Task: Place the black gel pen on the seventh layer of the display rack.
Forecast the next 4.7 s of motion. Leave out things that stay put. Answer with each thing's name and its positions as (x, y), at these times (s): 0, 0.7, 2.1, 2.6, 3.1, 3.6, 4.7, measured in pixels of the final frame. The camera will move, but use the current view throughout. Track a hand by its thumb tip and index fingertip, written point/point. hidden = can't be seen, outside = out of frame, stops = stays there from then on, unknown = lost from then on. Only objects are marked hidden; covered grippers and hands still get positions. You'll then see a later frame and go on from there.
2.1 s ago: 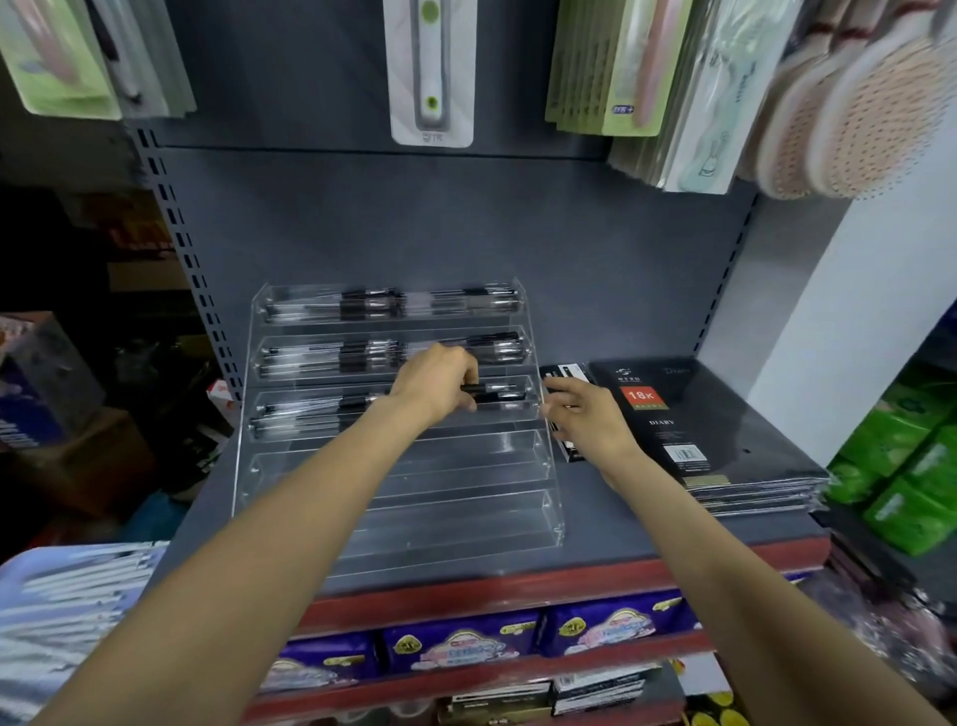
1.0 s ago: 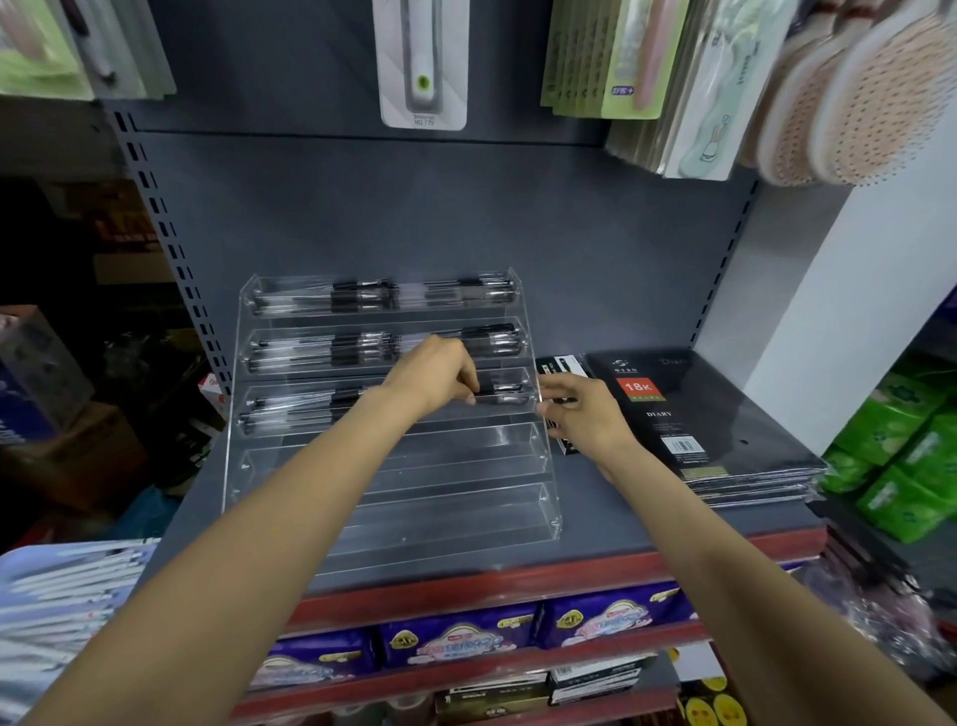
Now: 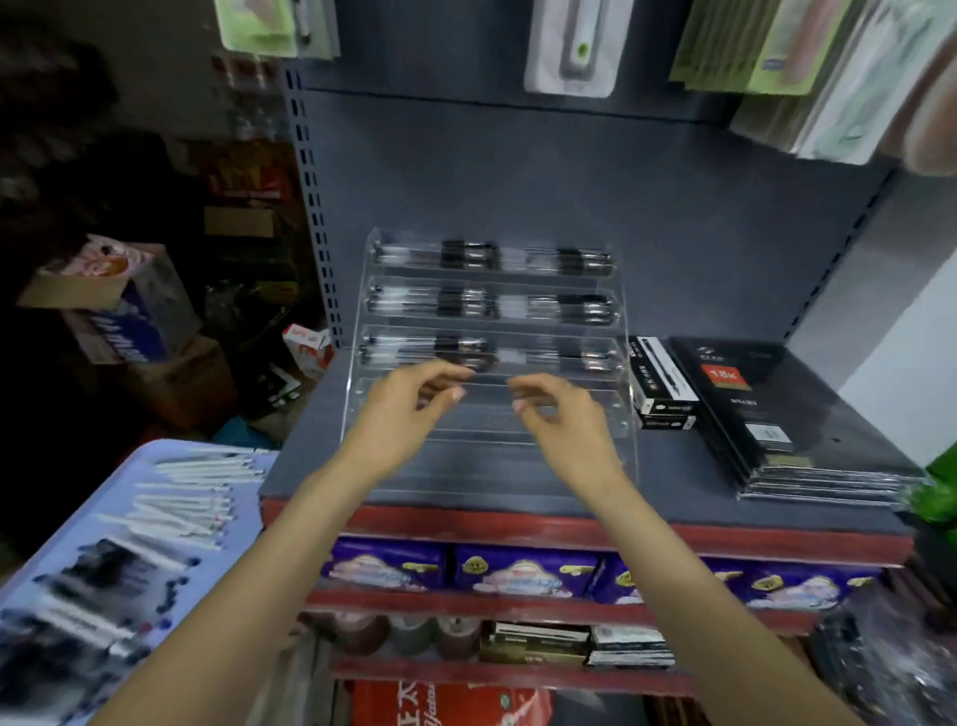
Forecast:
black gel pen: hidden hidden (18, 549) (189, 439) (512, 346) (549, 362) hidden
black gel pen: hidden hidden (40, 523) (180, 411) (466, 315) (490, 313) (556, 366)
left hand: (463, 389)/(476, 375) outside/(30, 596) (6, 543)/outside (188, 403)/(192, 420) (494, 314)/(468, 336) (491, 316)/(498, 305) (550, 359)/(559, 358)
right hand: (518, 402)/(506, 382) (97, 631)/(121, 600) (78, 561)/(80, 571) (211, 482)/(212, 481) (551, 350)/(546, 342) (592, 351)/(587, 348) (615, 373)/(609, 345)

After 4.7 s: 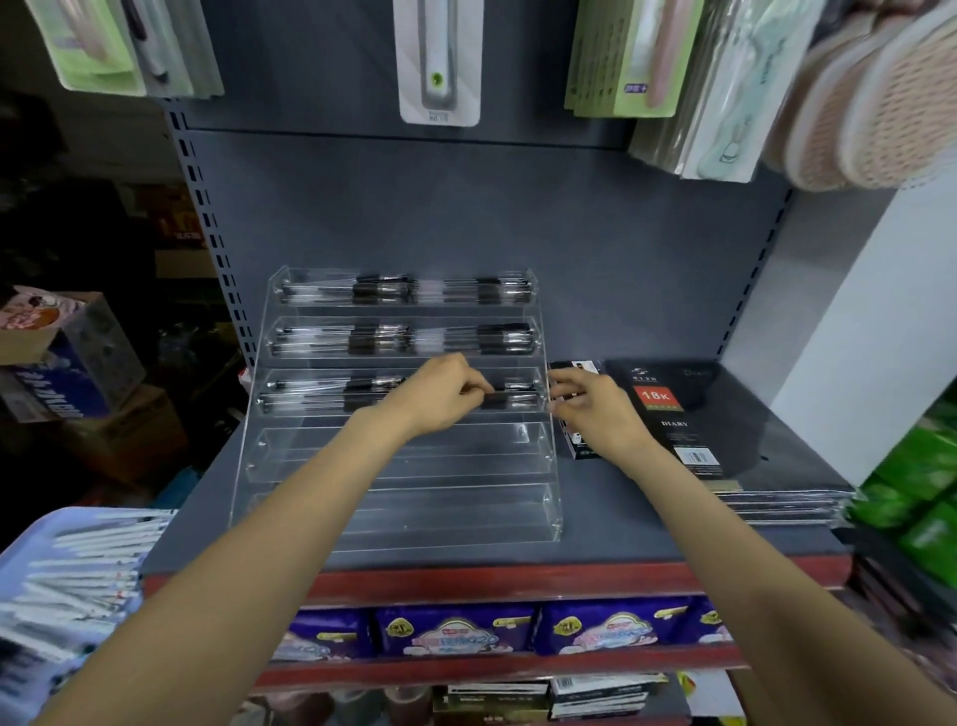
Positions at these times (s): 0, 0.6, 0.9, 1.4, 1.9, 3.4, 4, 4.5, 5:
black gel pen: hidden hidden hidden hidden hidden (305, 399) (494, 387) hidden hidden
black gel pen: hidden hidden hidden hidden hidden (264, 399) (464, 364) (479, 372) (494, 381)
left hand: (479, 389)/(492, 386) (438, 384)/(446, 376) (171, 485)/(186, 484) outside outside (306, 406)/(295, 417) (479, 377)/(480, 367) (484, 356)/(474, 378) (500, 377)/(504, 369)
right hand: (546, 400)/(540, 371) (494, 404)/(483, 381) (244, 509)/(233, 495) outside outside (341, 473)/(340, 467) (538, 405)/(535, 371) (539, 404)/(533, 365) (537, 403)/(533, 361)

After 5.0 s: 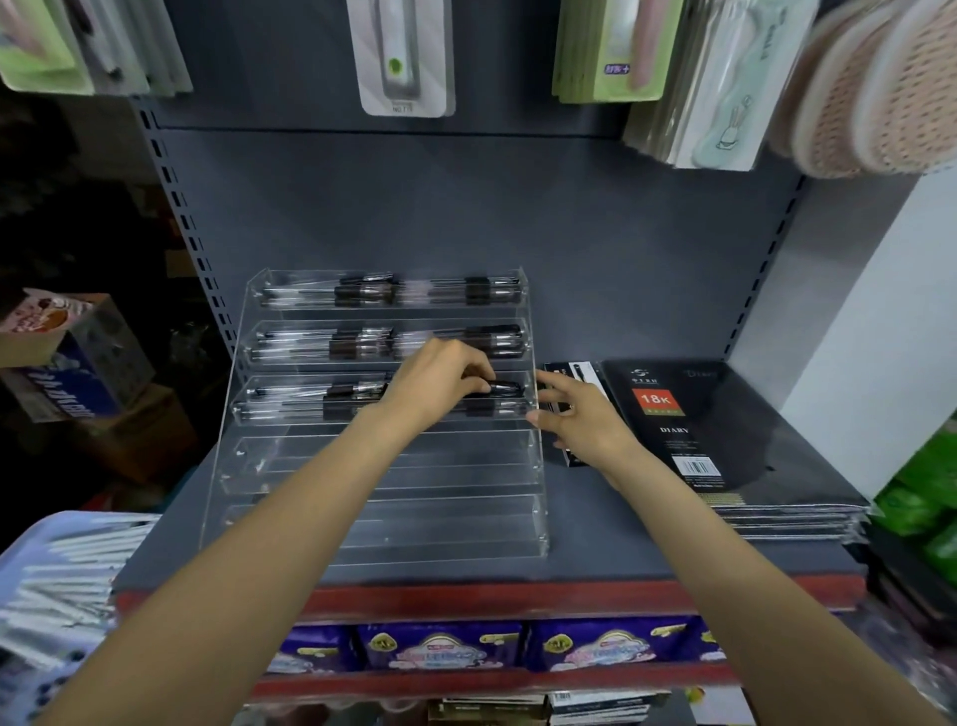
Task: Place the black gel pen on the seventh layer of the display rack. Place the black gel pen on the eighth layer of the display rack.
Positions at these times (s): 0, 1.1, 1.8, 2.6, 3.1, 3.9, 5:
black gel pen: hidden hidden hidden hidden outside (330, 408) (465, 392)
black gel pen: hidden hidden hidden hidden outside (276, 434) (349, 358)
left hand: (488, 384)/(492, 375) (436, 380)/(447, 368) outside outside outside (284, 440)/(272, 454) (357, 358)/(369, 354)
right hand: (526, 411)/(523, 366) (495, 401)/(493, 360) outside outside outside (343, 421)/(374, 327) (510, 377)/(497, 376)

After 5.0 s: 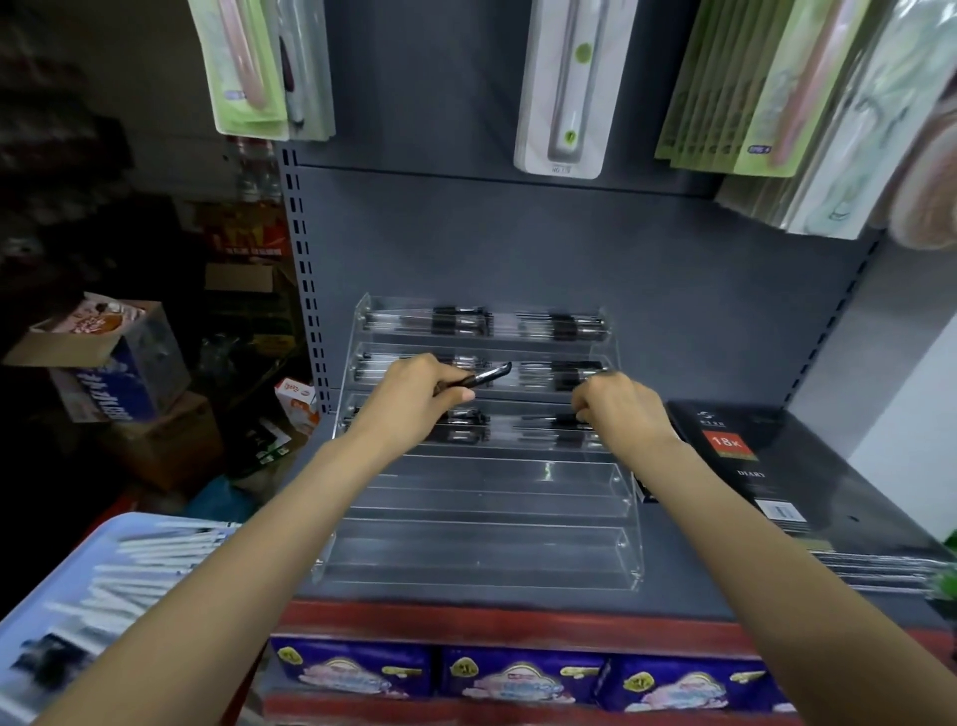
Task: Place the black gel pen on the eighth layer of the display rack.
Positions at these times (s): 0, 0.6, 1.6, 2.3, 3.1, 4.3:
black gel pen: (461, 383) (478, 387) (424, 469) (420, 476) (453, 469) (453, 469)
left hand: (471, 383)/(477, 381) (489, 389)/(493, 391) (346, 440)/(329, 411) (324, 477)/(328, 449) outside/(23, 648) (13, 612)/(25, 621)
right hand: (600, 411)/(584, 409) (608, 415)/(587, 416) (464, 465)/(460, 459) (444, 476)/(440, 473) (96, 657)/(105, 634) (46, 657)/(56, 656)

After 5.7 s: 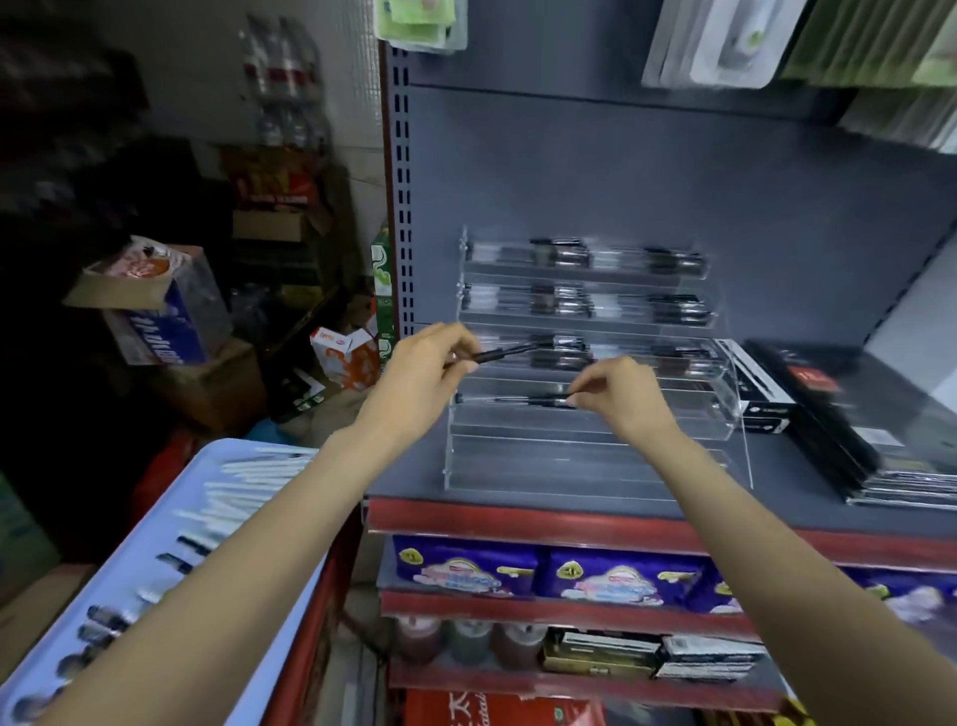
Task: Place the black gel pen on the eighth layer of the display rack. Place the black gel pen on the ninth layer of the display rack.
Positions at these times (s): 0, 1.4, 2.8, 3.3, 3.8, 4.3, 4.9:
black gel pen: (486, 356) (518, 407) hidden hidden hidden hidden hidden
black gel pen: hidden hidden (247, 575) (257, 548) (358, 427) (611, 392) (635, 411)
black gel pen: hidden hidden (189, 581) (196, 545) (297, 444) (608, 402) (625, 380)
left hand: (469, 360)/(477, 351) (452, 393)/(444, 376) (137, 573)/(173, 550) (147, 531)/(157, 514) (325, 440)/(271, 457) (627, 411)/(616, 414) (636, 383)/(630, 381)
right hand: (570, 400)/(570, 396) (564, 409)/(558, 408) (229, 591)/(230, 596) (218, 573)/(232, 578) (320, 471)/(334, 468) (664, 401)/(668, 391) (726, 397)/(732, 371)

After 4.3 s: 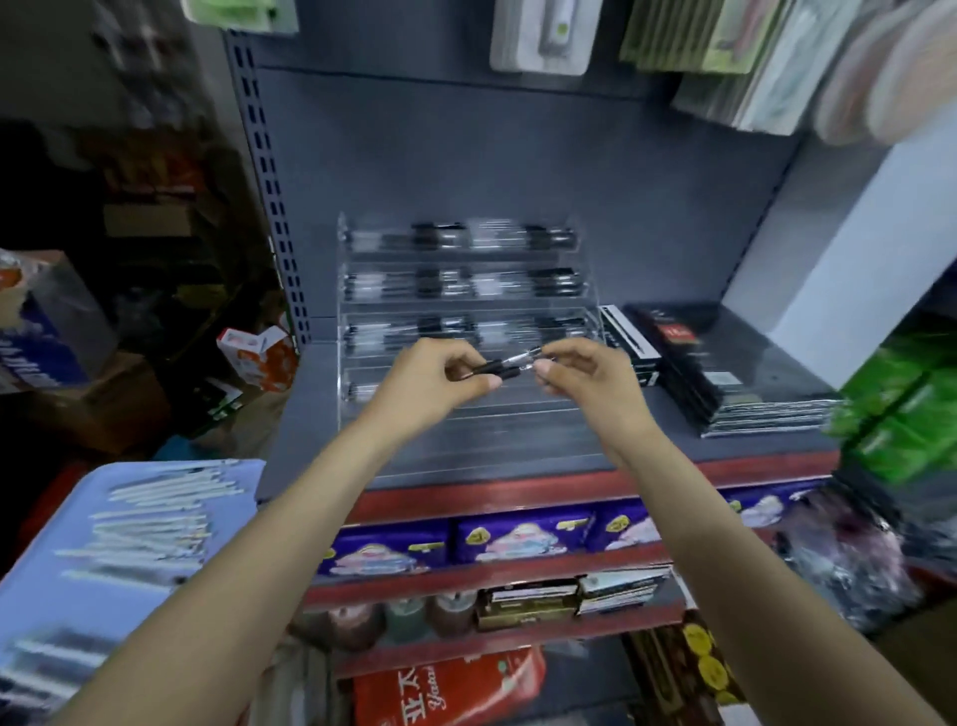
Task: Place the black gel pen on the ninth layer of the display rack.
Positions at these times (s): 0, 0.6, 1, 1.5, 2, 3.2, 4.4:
black gel pen: (501, 364) (534, 378) (534, 378) (534, 378) hidden hidden hidden
black gel pen: (486, 374) (513, 351) (534, 367) (562, 349) (545, 378) hidden hidden
left hand: (503, 381)/(493, 385) (522, 353)/(518, 352) (520, 365)/(519, 364) (551, 353)/(553, 346) (517, 372)/(525, 372) outside/(19, 640) outside
right hand: (537, 368)/(537, 358) (602, 357)/(608, 332) (604, 359)/(601, 335) (595, 342)/(592, 338) (608, 352)/(605, 332) (119, 618)/(116, 593) (111, 688)/(105, 668)

